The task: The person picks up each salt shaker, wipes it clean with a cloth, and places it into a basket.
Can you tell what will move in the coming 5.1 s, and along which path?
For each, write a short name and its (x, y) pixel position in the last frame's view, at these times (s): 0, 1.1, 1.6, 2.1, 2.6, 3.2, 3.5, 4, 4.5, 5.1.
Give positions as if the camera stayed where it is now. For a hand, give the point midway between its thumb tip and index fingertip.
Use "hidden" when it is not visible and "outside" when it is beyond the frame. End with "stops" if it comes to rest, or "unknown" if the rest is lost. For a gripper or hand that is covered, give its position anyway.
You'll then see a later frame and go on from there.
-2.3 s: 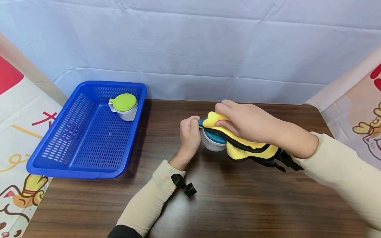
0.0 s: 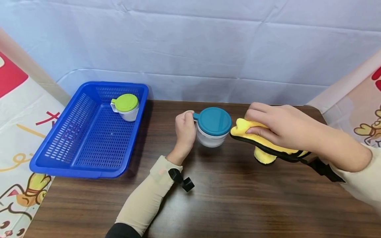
white salt shaker with teal lid: (213, 126) (210, 120) (207, 120) (208, 136) (209, 138) (215, 133) (217, 133) (218, 132) stops
yellow cloth with black trim: (264, 141) (232, 148) (232, 148) (232, 148) (233, 148) (240, 135) (245, 131) (258, 116) (262, 116) (259, 125)
left hand: (196, 119) (200, 120) (202, 121) (201, 122) (203, 123) (204, 124) (202, 124) (200, 123) stops
right hand: (253, 133) (219, 137) (216, 131) (216, 129) (216, 127) (224, 113) (229, 108) (249, 97) (252, 97) (256, 116)

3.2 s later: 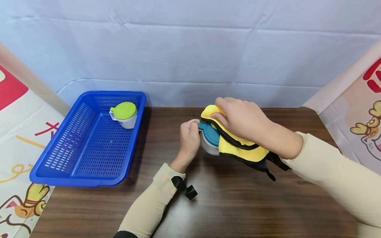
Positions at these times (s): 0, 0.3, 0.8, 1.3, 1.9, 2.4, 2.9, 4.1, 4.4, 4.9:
white salt shaker with teal lid: (213, 137) (215, 137) (215, 136) (215, 134) (214, 134) (215, 134) (215, 133) (218, 142) stops
yellow cloth with black trim: (237, 138) (242, 134) (255, 119) (258, 118) (256, 127) (254, 145) (239, 159) (238, 151) (240, 145) (247, 136)
right hand: (221, 117) (225, 112) (245, 100) (248, 100) (252, 119) (249, 139) (233, 153) (226, 137) (228, 131) (233, 121)

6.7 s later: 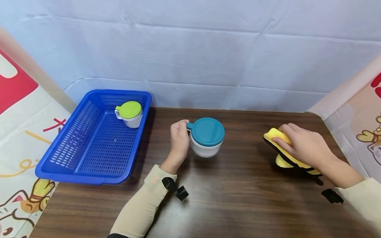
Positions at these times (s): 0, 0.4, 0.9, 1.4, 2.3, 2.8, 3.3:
white salt shaker with teal lid: (207, 137) (205, 135) (204, 135) (202, 135) (183, 145) (170, 142) (147, 130)
yellow cloth with black trim: (288, 151) (296, 164) (297, 174) stops
left hand: (190, 129) (188, 127) (188, 127) (186, 127) (167, 135) (153, 129) (129, 116)
right hand: (280, 139) (289, 148) (289, 158) (286, 160) stops

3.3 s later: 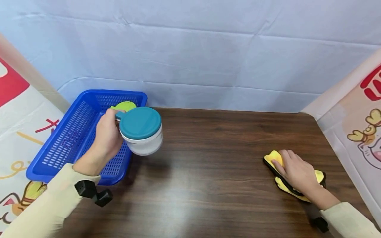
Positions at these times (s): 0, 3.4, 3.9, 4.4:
white salt shaker with teal lid: (142, 130) hidden hidden (120, 133)

